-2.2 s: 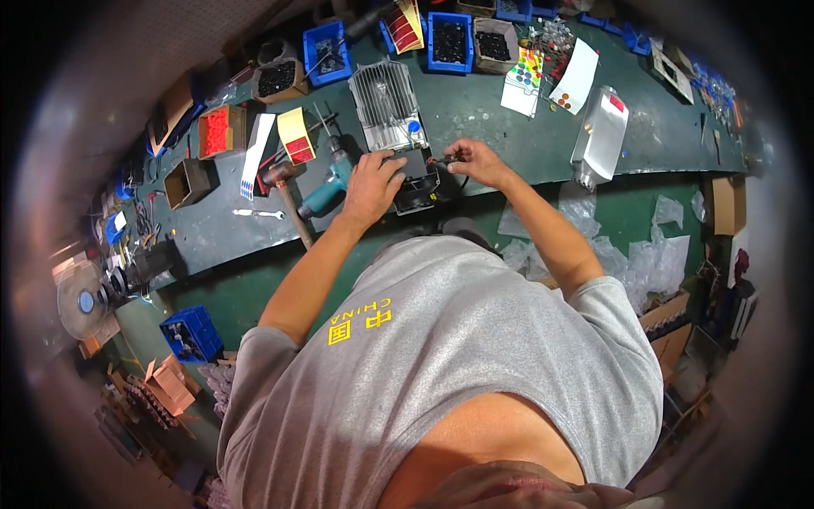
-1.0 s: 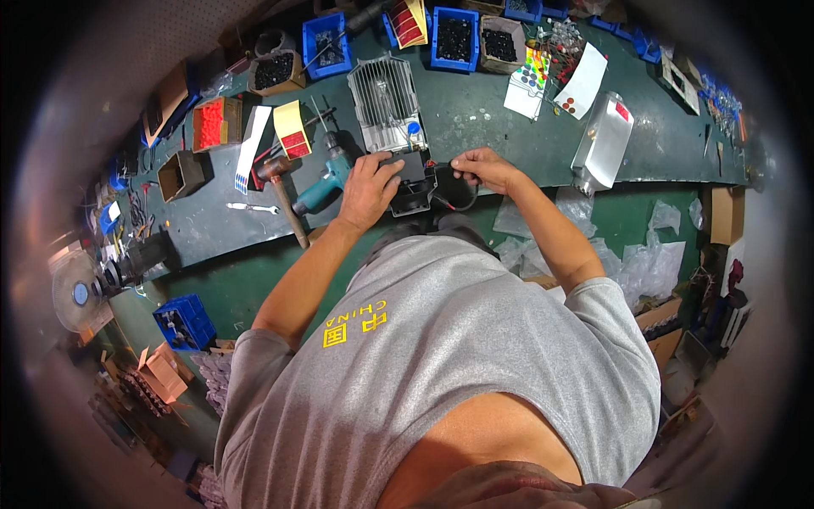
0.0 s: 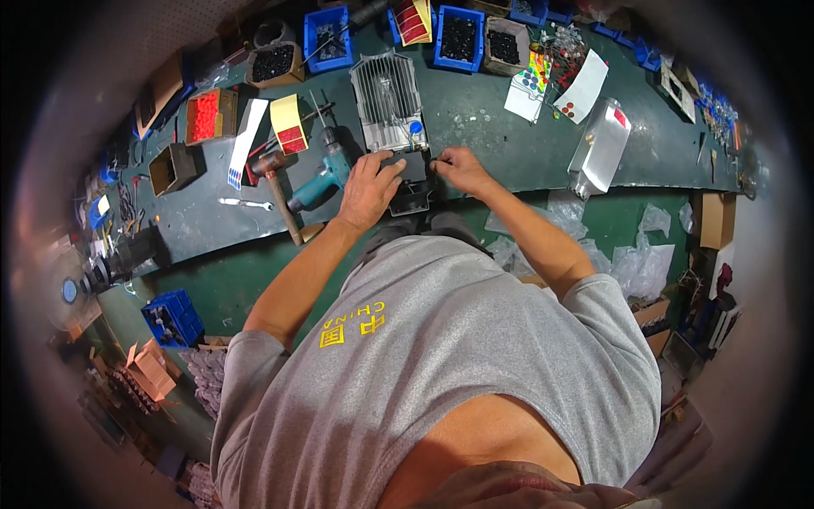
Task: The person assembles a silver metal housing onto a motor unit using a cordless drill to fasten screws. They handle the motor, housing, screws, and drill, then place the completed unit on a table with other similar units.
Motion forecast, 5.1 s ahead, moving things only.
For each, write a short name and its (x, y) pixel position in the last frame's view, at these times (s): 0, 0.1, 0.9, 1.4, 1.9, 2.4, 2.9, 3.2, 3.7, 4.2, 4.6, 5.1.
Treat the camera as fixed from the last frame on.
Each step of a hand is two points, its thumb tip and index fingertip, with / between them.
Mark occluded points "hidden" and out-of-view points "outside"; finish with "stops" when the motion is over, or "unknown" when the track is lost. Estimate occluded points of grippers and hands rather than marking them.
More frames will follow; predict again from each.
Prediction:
teal cordless drill: (328, 174) (328, 174) (328, 174) (328, 174) (336, 173) (321, 178) (304, 232) (305, 231) (287, 227) (308, 188) (333, 159) (352, 137)
black looped cable: (460, 193) (461, 193) (468, 187) (461, 183) (459, 174) stops
small screw: hidden hidden hidden hidden hidden (455, 135) (420, 137) (420, 141) (404, 150) (396, 146) (398, 148) hidden
left hand: (397, 182)/(402, 162) (397, 182)/(402, 162) (396, 183)/(403, 163) (392, 184)/(398, 163) (330, 198)/(319, 167) (315, 198)/(303, 170) (330, 245)/(325, 229) (330, 245)/(326, 229) (315, 243)/(309, 227) (333, 216)/(319, 189) (349, 200)/(330, 171) (352, 180)/(343, 148)
right hand: (432, 165)/(439, 168) (431, 165)/(438, 166) (436, 164)/(442, 165) (441, 156)/(443, 154) (507, 138)/(508, 134) (459, 137)/(459, 132) (432, 138)/(430, 130) (431, 141)/(428, 133) (412, 154)/(406, 150) (411, 154)/(398, 144) (411, 158)/(400, 145) (402, 201)/(393, 183)

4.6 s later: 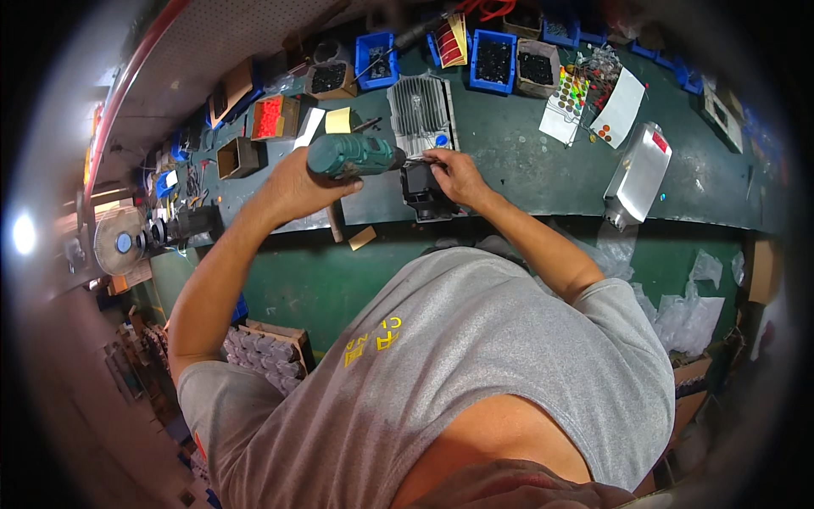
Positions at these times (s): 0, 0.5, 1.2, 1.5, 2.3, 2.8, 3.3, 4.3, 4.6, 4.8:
teal cordless drill: (348, 157) (369, 138) (371, 135) (369, 146) (298, 213) (294, 199) stops
left hand: (356, 189)/(346, 166) (360, 174)/(358, 149) (366, 175)/(366, 152) (370, 182)/(363, 155) (317, 219)/(298, 220) (307, 212)/(290, 211) (274, 122)/(275, 117) (289, 115)/(289, 115) (286, 115)/(288, 116) (281, 112)/(281, 115)
right hand: (436, 169)/(426, 156) (425, 208)/(418, 190) (427, 209)/(421, 194) (427, 208)/(424, 194) (423, 188)/(425, 180) (422, 183)/(425, 178) stops

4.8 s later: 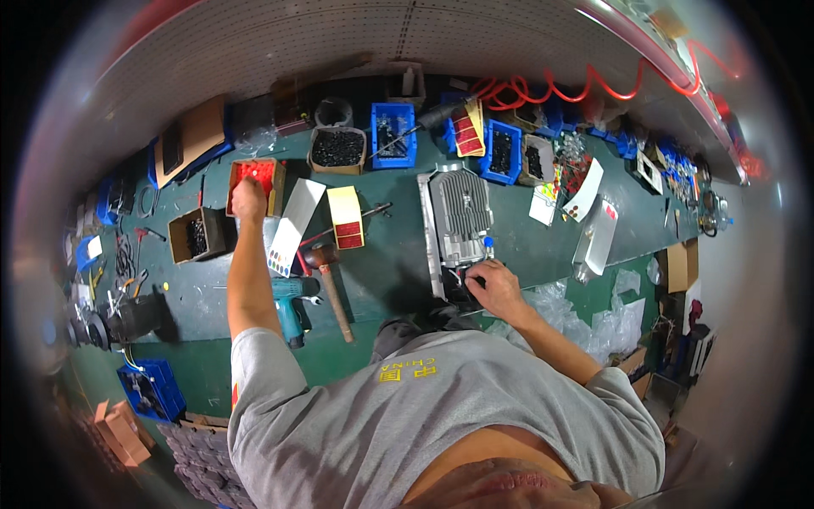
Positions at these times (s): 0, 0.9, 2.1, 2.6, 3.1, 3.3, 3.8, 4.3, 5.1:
small red rubber cap: hidden (443, 227) (448, 205) (432, 194) (427, 190) (431, 191) (442, 193) stops
small red rubber cap: hidden hidden hidden hidden (489, 209) (494, 209) (496, 220) (498, 230) (505, 231)
left hand: (258, 181)/(255, 183) (441, 232)/(441, 225) (441, 206)/(438, 211) (433, 190)/(430, 196) (430, 192)/(417, 195) (427, 191)/(415, 195) (476, 224)/(474, 213) (480, 233)/(482, 224) (482, 225)/(481, 227)
right hand: (472, 279)/(474, 278) (460, 227)/(452, 232) (453, 213)/(450, 210) (440, 203)/(433, 197) (477, 178)/(460, 189) (493, 174)/(463, 186) (497, 188)/(471, 194) (485, 226)/(481, 221) (492, 230)/(484, 229)

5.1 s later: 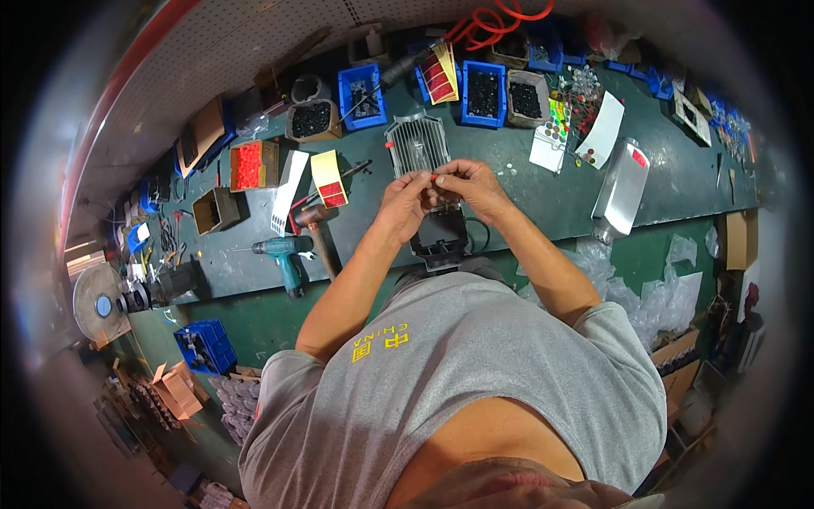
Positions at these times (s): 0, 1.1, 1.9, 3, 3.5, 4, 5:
silver housing cover with red label: (622, 187) (622, 187) (622, 187) (622, 187) (616, 186) (635, 186) (392, 234)
small red rubber cap: (432, 177) (443, 140) stops
left hand: (427, 173)/(430, 176) (436, 141)/(439, 144) (425, 161)/(422, 151) (385, 204)/(391, 195) (475, 211)/(477, 203) (471, 225)/(473, 216) (321, 148)/(334, 148)
right hand: (440, 178)/(436, 177) (447, 139)/(447, 145) (444, 131)/(446, 134) (521, 191)/(518, 193) (609, 237)/(591, 236) (650, 235)/(642, 225) (463, 285)/(455, 277)

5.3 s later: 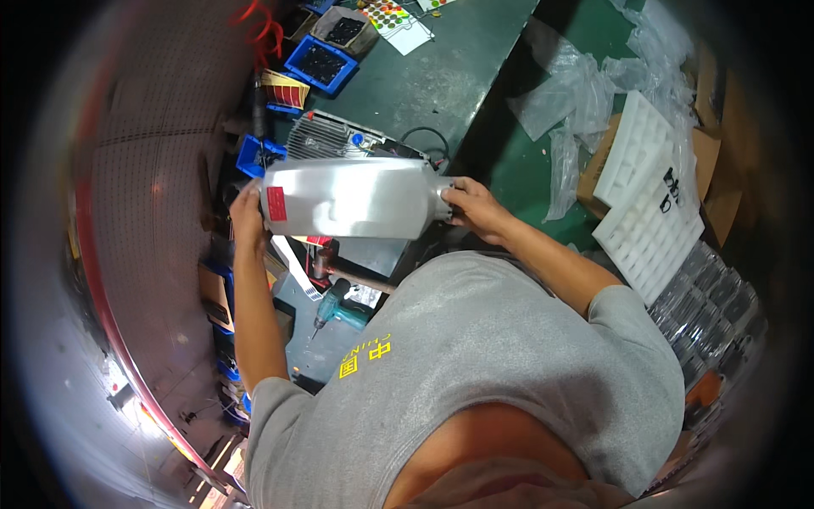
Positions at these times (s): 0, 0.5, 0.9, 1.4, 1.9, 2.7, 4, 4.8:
silver housing cover with red label: (350, 199) (341, 164) (347, 163) stops
left hand: (254, 192)/(261, 181) (258, 128)/(266, 120) (270, 125)/(277, 118) (280, 125)/(287, 119) (285, 119)/(293, 120) (277, 121)/(282, 120) (386, 314)/(377, 315) (357, 297)/(341, 311)
right hand: (442, 197)/(440, 188) (420, 195)/(428, 177) (419, 195)/(434, 181) (419, 198)/(433, 185) (423, 195)/(433, 194) (430, 187)/(440, 189) (429, 102)/(425, 102) (389, 146)/(383, 134)

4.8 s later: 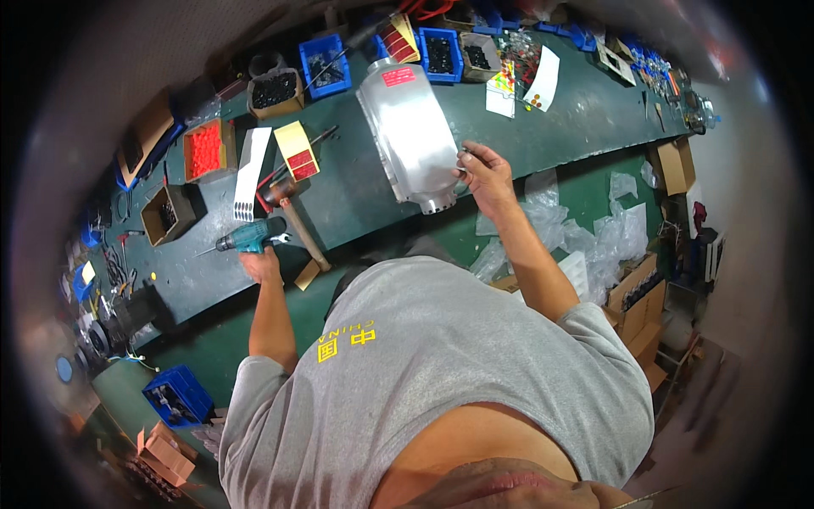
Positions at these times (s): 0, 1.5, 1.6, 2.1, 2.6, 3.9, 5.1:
teal cordless drill: (252, 237) (284, 286) (287, 292) (291, 300) (266, 261) (373, 160) (388, 24)
black housing screws: hidden hidden hidden (264, 91) (322, 96) (419, 83) (413, 72)
left hand: (270, 247)/(243, 248) (310, 292)/(291, 289) (314, 300)/(296, 297) (319, 306)/(300, 305) (298, 265)/(294, 261) (388, 187)/(374, 177) (377, 62)/(361, 67)
right hand: (467, 156)/(465, 145) (301, 113)/(295, 111) (286, 96)/(278, 96) (272, 92)/(267, 93) (327, 91)/(322, 87) (432, 75)/(432, 73) (417, 70)/(411, 71)

